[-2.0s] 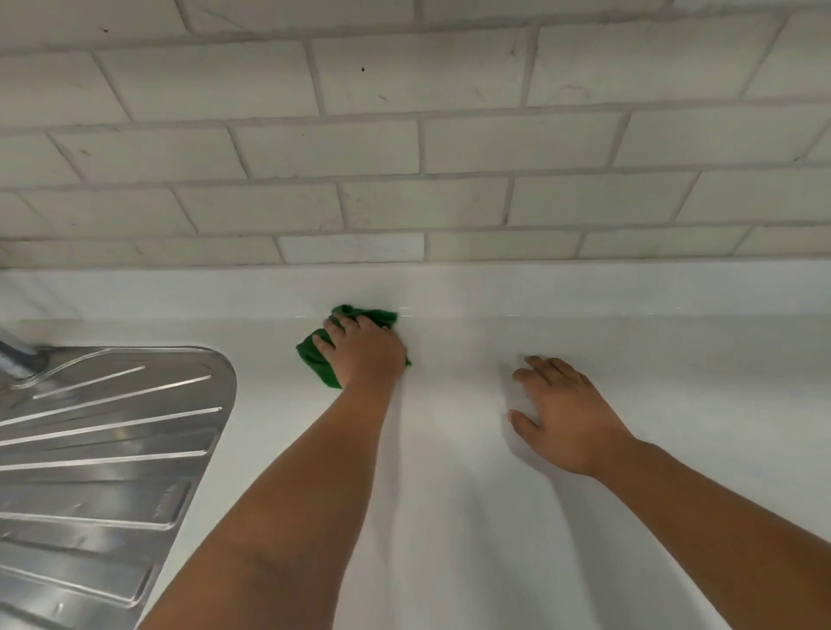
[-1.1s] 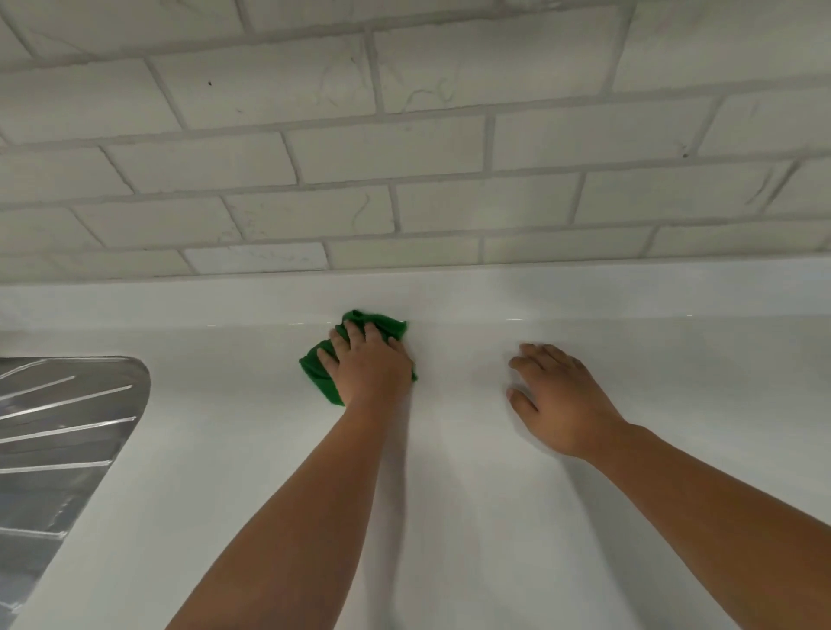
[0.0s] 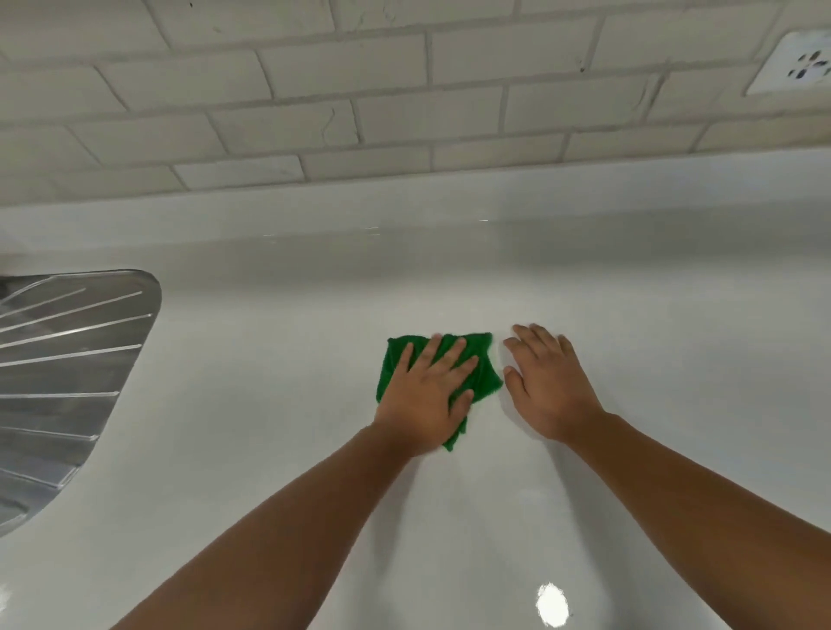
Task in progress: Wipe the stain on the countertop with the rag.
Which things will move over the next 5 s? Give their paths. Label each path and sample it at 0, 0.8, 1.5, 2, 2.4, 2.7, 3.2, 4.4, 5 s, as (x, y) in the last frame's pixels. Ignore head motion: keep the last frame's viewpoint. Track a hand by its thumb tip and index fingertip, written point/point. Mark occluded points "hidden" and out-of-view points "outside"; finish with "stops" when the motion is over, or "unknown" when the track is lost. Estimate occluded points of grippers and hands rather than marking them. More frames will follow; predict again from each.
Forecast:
green rag: (438, 377) (431, 450) (344, 567) (360, 565) (647, 550) (824, 534) outside outside outside
left hand: (468, 392)/(470, 358) (459, 481)/(468, 435) (368, 601)/(385, 543) (408, 580)/(397, 522) (715, 559)/(666, 493) outside outside outside outside
right hand: (511, 366)/(511, 346) (525, 441)/(530, 400) (525, 532)/(526, 473) (620, 561)/(601, 488) outside/(812, 498) outside outside outside outside

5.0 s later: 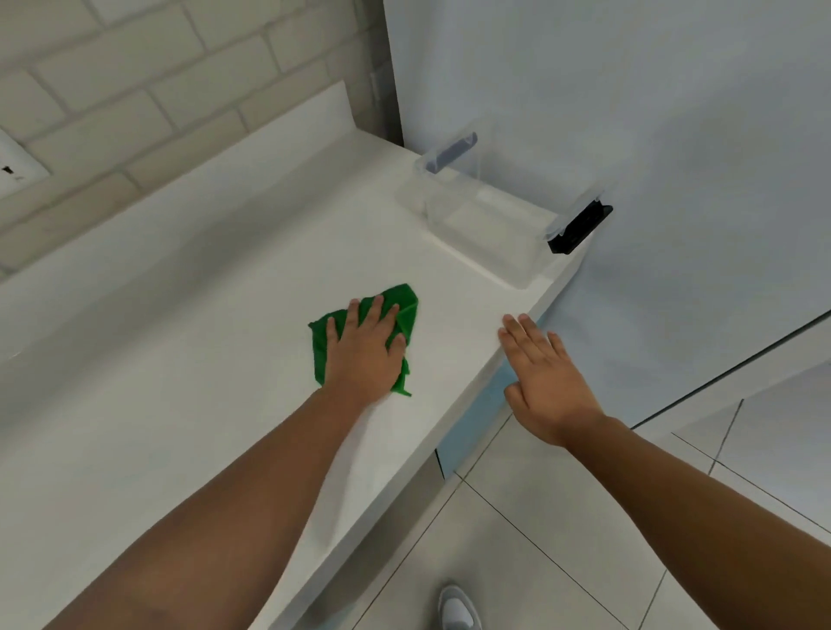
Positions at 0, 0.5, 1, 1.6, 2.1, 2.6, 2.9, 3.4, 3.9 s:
green rag: (365, 339) (378, 379) (232, 295) (306, 199) (329, 254) (324, 271) (268, 214) (339, 224) (235, 296)
left hand: (396, 335)/(391, 306) (406, 388)/(411, 355) (256, 285)/(247, 268) (331, 194)/(327, 181) (344, 258)/(352, 242) (342, 274)/(354, 259) (288, 205)/(282, 193) (362, 221)/(363, 207) (260, 279)/(249, 266)
right hand: (512, 378)/(505, 327) (467, 363)/(468, 334) (379, 287)/(392, 265) (398, 270)/(410, 251) (410, 268)/(419, 256) (400, 269)/(408, 253) (387, 267)/(393, 252) (377, 244)/(387, 232) (360, 243)/(367, 231)

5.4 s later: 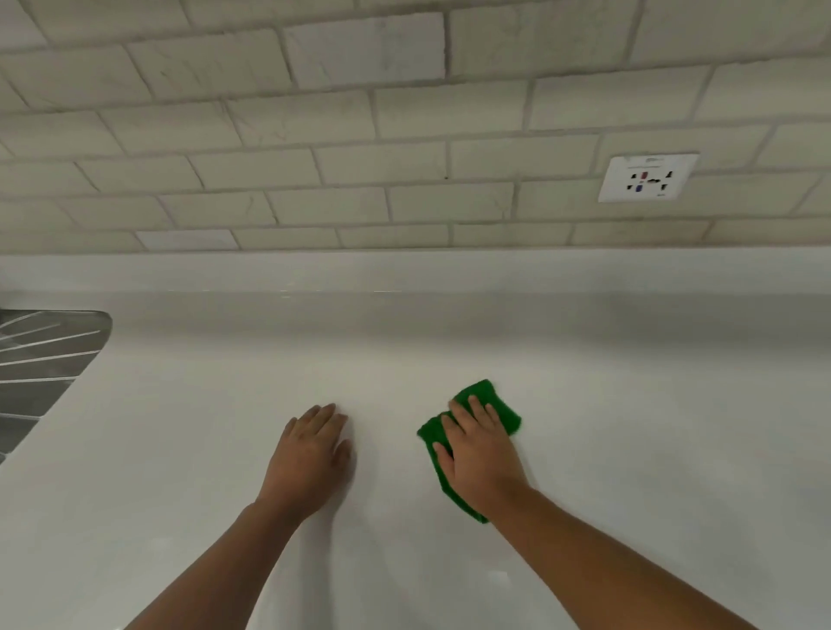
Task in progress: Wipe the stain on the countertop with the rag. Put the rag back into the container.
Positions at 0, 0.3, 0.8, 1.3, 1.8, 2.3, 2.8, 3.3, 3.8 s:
green rag: (469, 443) (529, 404) (413, 319) (319, 399) (390, 450) (755, 480) outside outside outside
left hand: (342, 444)/(340, 427) (306, 401)/(301, 391) (288, 378)/(289, 367) (270, 392)/(264, 383) (381, 422)/(393, 424) (749, 460)/(741, 436) outside outside outside
right hand: (437, 446)/(448, 430) (503, 399)/(519, 370) (385, 322)/(411, 299) (296, 410)/(306, 382) (375, 429)/(388, 418) (805, 446)/(793, 439) outside outside outside

